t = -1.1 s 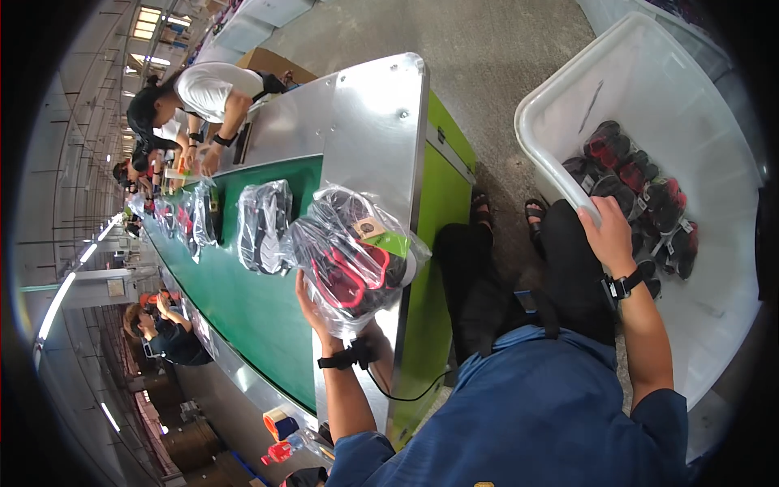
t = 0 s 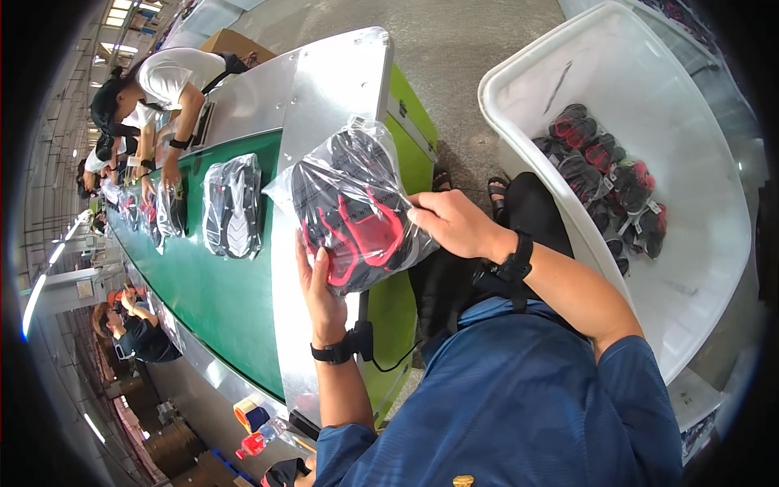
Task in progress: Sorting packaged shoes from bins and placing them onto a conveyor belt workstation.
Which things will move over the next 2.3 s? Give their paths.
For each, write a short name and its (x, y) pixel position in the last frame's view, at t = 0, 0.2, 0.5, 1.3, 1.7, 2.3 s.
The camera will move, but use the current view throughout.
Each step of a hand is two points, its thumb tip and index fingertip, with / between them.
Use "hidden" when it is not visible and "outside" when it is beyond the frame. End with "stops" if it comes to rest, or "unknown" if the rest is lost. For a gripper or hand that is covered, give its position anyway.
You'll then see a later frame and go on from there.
bagged pair of black and red shoes: (353, 209) (370, 215) (376, 213) (420, 268) (532, 245) (620, 133)
left hand: (323, 251)/(308, 225) (345, 259)/(320, 231) (340, 249)/(328, 221) (336, 288)/(351, 239) (405, 220)/(414, 187) (324, 241)/(323, 225)
right hand: (413, 212)/(409, 205) (430, 190)/(426, 205) (433, 216)/(437, 213) (517, 178)/(502, 184) (585, 197)/(570, 194) (626, 173)/(623, 174)

